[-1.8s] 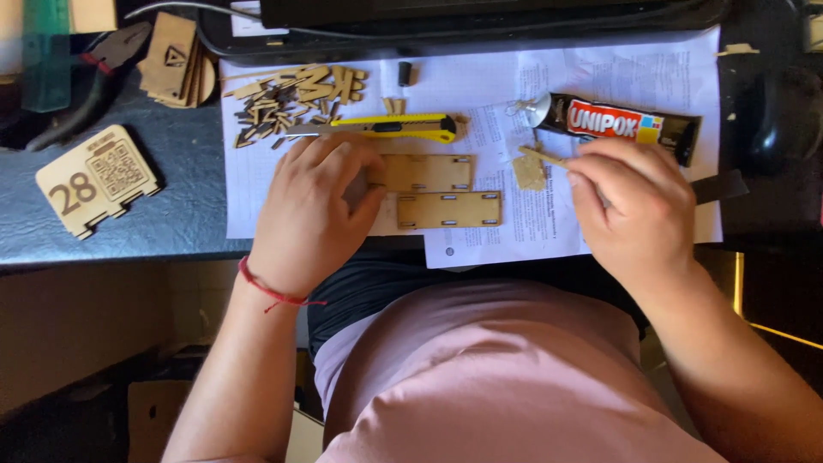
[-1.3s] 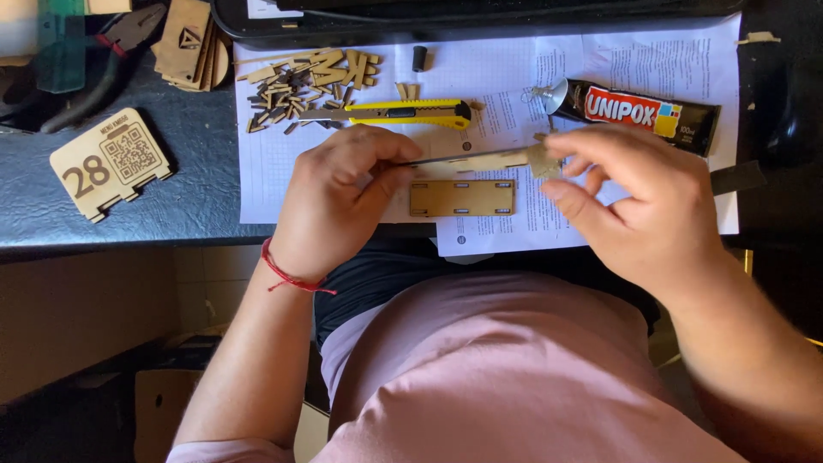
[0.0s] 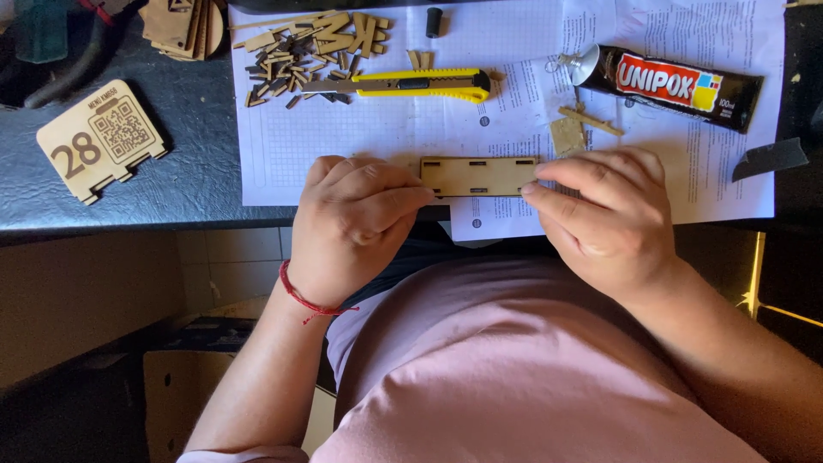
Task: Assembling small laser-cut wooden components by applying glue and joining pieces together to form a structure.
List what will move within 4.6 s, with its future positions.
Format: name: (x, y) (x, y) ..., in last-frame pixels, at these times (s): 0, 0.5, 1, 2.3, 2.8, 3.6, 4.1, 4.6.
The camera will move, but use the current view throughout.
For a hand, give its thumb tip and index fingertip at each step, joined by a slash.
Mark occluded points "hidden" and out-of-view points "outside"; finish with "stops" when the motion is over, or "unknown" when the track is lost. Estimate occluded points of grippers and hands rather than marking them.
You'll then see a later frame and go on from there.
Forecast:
slotted wooden plate: (478, 176) (475, 174) (490, 191) (582, 324) (590, 345) (578, 369) (588, 374) (576, 350)
slotted wooden plate: hidden hidden (490, 195) (583, 341) (592, 366) (580, 394) (591, 396) (579, 364)
left hand: (417, 191)/(429, 197) (434, 187)/(430, 148) (451, 205)/(443, 184) (534, 394)/(516, 347) (537, 417)/(525, 373) (515, 403)/(499, 370) (527, 409)/(512, 378) (511, 355)/(498, 332)
right hand: (537, 178)/(527, 193) (547, 174)/(536, 175) (531, 197)/(551, 188) (612, 300)/(624, 287) (625, 309)/(626, 303) (656, 396)/(665, 365) (662, 400)/(675, 366) (634, 403)/(709, 332)

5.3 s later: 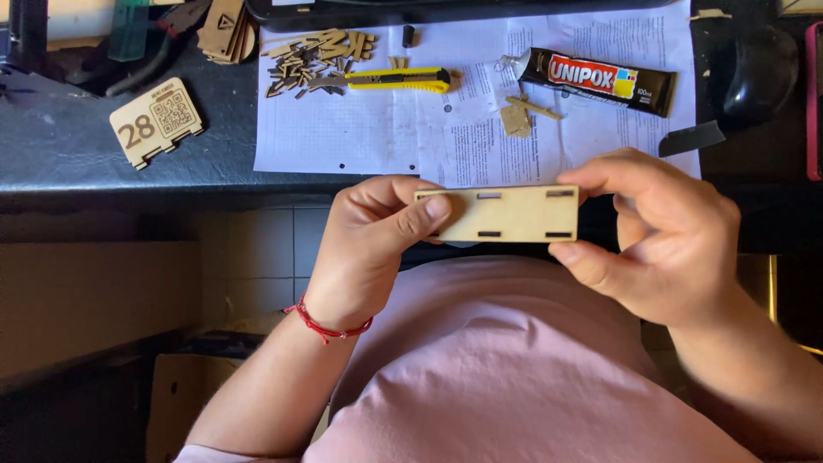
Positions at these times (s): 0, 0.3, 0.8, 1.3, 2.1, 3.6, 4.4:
slotted wooden plate: (496, 213) (507, 203) (506, 206) (510, 234) (513, 280) (506, 261) (493, 255)
slotted wooden plate: (496, 215) (507, 204) (506, 207) (510, 238) (513, 285) (507, 264) (497, 257)
left hand: (439, 206)/(444, 207) (445, 249)/(434, 177) (447, 247)/(424, 156) (478, 258)/(470, 227) (466, 283)/(488, 258) (479, 317)/(477, 252) (471, 313)/(472, 249)
right hand: (555, 240)/(571, 178) (569, 225)/(577, 164) (563, 233)/(591, 170) (521, 246)/(517, 226) (515, 283)/(511, 260) (536, 270)/(528, 249) (521, 238)/(499, 240)

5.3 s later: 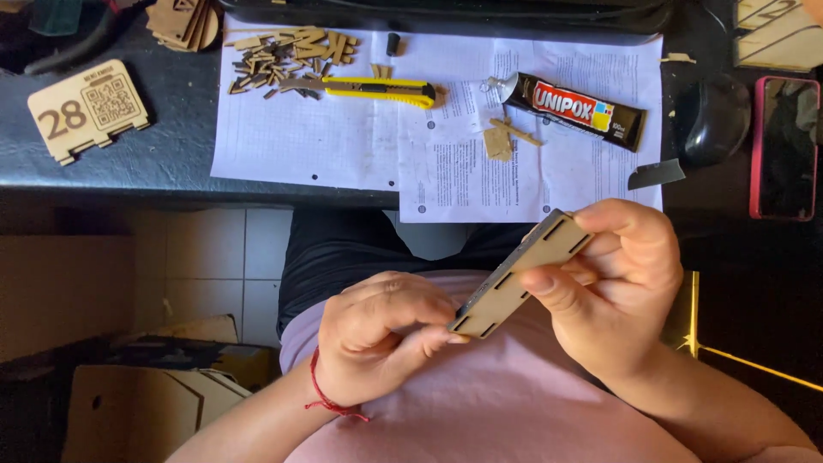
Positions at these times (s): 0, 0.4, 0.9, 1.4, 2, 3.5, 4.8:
slotted wooden plate: (518, 273) (522, 287) (475, 281) (393, 215) (403, 218) (423, 237) (408, 239)
slotted wooden plate: (522, 277) (522, 290) (475, 285) (390, 219) (399, 218) (419, 238) (404, 240)
thin wooden glue stick: (516, 132) (516, 132) (516, 132) (517, 129) (530, 120) (419, 255) (515, 171)
left hand: (449, 335)/(446, 322) (459, 336)/(457, 298) (439, 283)/(436, 275) (372, 203)/(371, 187) (384, 180)/(408, 159) (407, 197)/(431, 171) (399, 212)/(415, 177)
right hand: (530, 274)/(586, 226) (541, 290)/(613, 268) (533, 290)/(561, 285) (533, 146)/(533, 135) (545, 137)/(541, 133) (442, 254)/(439, 251) (534, 187)/(528, 182)

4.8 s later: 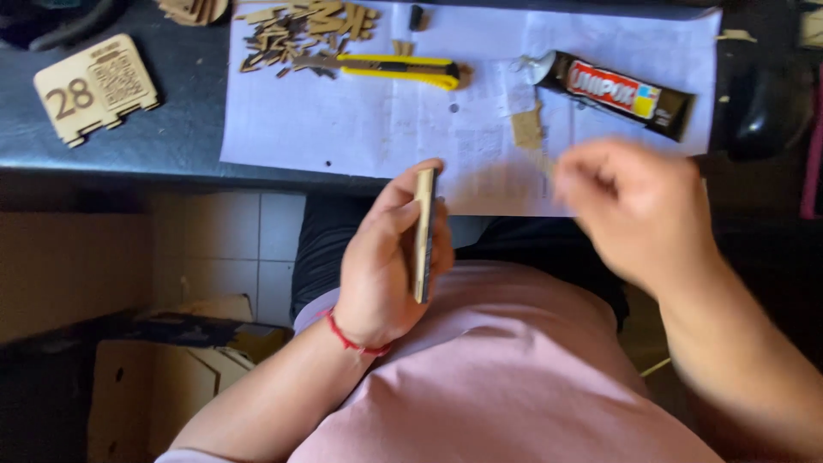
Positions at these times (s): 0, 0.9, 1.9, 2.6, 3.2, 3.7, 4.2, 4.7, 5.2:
slotted wooden plate: (426, 235) (428, 235) (494, 282) (491, 280) (480, 294) (416, 359) (361, 306) (546, 271) (697, 268)
slotted wooden plate: (422, 235) (428, 236) (494, 287) (491, 286) (477, 303) (416, 368) (361, 309) (546, 274) (696, 271)
thin wooden glue stick: (545, 163) (539, 103) (549, 104) stops
left hand: (418, 206)/(435, 168) (397, 220)/(393, 206) (472, 295)/(468, 277) (471, 290)/(467, 275) (436, 291)/(429, 271) (327, 402)/(349, 359) (314, 334)/(300, 317) (514, 285)/(498, 275) (716, 282)/(690, 272)
right hand: (565, 181)/(559, 176) (570, 111)/(567, 120) (499, 293)/(504, 269) (487, 298)/(498, 268) (556, 332)/(568, 306) (480, 369)/(508, 344) (399, 314)/(416, 293) (626, 284)/(641, 306) (748, 278)/(730, 281)

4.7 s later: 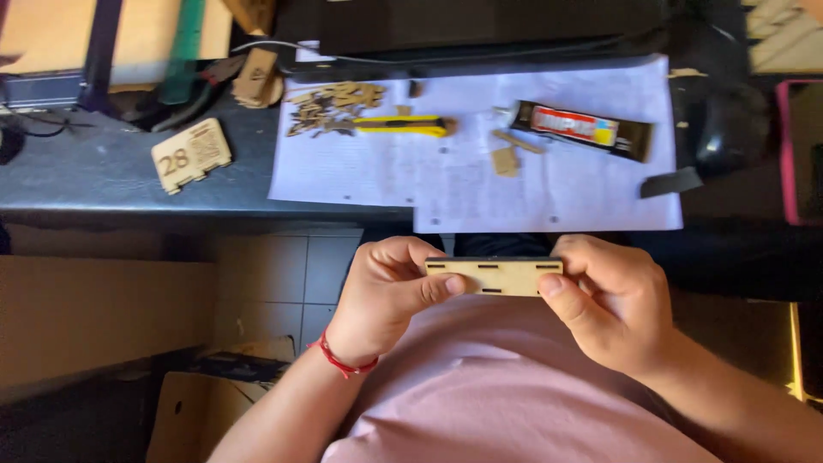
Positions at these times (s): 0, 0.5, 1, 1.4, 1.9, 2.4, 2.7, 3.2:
slotted wooden plate: (494, 275) (641, 270) (584, 279) (479, 228) (434, 191) stops
slotted wooden plate: (494, 278) (641, 273) (585, 280) (479, 228) (434, 191) stops
wooden number 28 QR sign: (192, 154) (192, 154) (192, 154) (192, 154) (192, 154) (197, 176) (200, 179) (212, 177)
left hand: (462, 285)/(449, 278) (645, 276)/(626, 271) (581, 291)/(564, 282) (447, 242)/(445, 227) (213, 190)/(216, 220) (201, 196)/(183, 147) (211, 195)/(196, 146) (234, 206)/(172, 118)
right hand: (549, 278)/(575, 300) (674, 271)/(667, 278) (608, 286)/(603, 281) (526, 226)/(524, 226) (473, 192)/(468, 186) (500, 216)/(496, 188) (497, 228)/(490, 204) (495, 251)/(482, 230)

